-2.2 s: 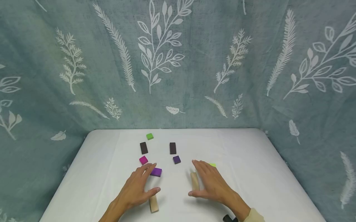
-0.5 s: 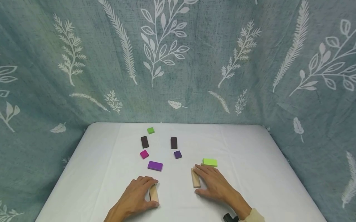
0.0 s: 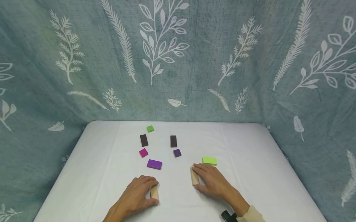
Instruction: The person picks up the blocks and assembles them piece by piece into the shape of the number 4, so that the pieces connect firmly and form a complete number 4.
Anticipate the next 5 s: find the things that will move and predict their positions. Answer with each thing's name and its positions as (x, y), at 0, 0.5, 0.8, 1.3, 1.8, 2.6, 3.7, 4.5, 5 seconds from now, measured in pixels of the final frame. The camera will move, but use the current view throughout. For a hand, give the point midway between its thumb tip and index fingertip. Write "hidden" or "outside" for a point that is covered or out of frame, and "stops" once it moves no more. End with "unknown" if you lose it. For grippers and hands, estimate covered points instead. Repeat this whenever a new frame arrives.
light wooden rectangular block: (155, 194) (162, 191) (166, 189) (169, 190) (171, 190) (172, 188) stops
light wooden rectangular block: (195, 176) (188, 174) (184, 172) (179, 171) (177, 169) (173, 167) stops
left hand: (163, 189) (170, 186) (174, 185) (177, 186) (178, 187) (175, 186) (176, 185) (176, 182) (177, 173)
right hand: (197, 174) (191, 172) (187, 171) (182, 169) (179, 167) (176, 164) (175, 165) (177, 166) (182, 162)

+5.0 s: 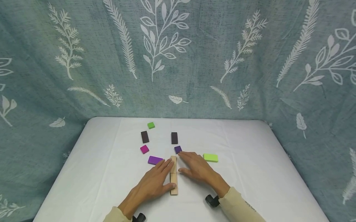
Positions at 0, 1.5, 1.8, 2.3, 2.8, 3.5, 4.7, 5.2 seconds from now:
right hand: (183, 159) (185, 147) (185, 147) (182, 148) (178, 148) (176, 149) stops

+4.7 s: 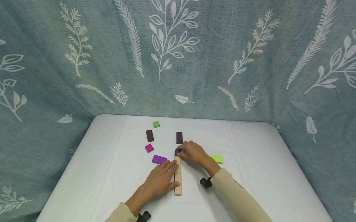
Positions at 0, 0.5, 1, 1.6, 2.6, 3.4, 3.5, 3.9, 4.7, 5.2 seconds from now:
right hand: (182, 150) (181, 151) (182, 150) (190, 150) (207, 155) (218, 158) (218, 158) (219, 158) (217, 156) (215, 156)

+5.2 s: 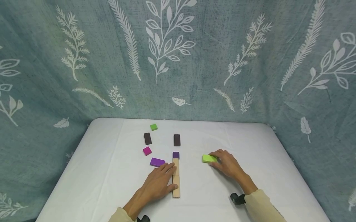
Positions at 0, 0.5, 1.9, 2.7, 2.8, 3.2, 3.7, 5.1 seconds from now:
lime green rectangular block: (210, 159) (207, 158) (191, 157) (187, 156) stops
right hand: (213, 157) (210, 157) (195, 155) (190, 155) stops

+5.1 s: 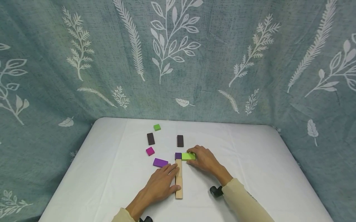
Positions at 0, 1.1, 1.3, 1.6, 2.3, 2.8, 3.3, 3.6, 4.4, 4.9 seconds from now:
right hand: (191, 155) (194, 149) (193, 147) (192, 145) (189, 141) (186, 139) (183, 139) (182, 140) (180, 144) (181, 144)

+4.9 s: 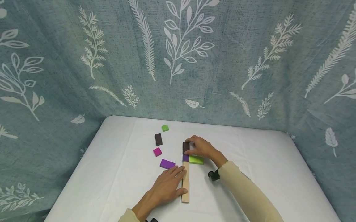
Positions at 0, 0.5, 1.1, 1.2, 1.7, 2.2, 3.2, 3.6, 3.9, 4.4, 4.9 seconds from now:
right hand: (189, 146) (190, 146) (190, 146) (190, 147) (190, 147) (190, 147) (192, 148) (194, 156) (193, 162) (191, 164) (191, 166)

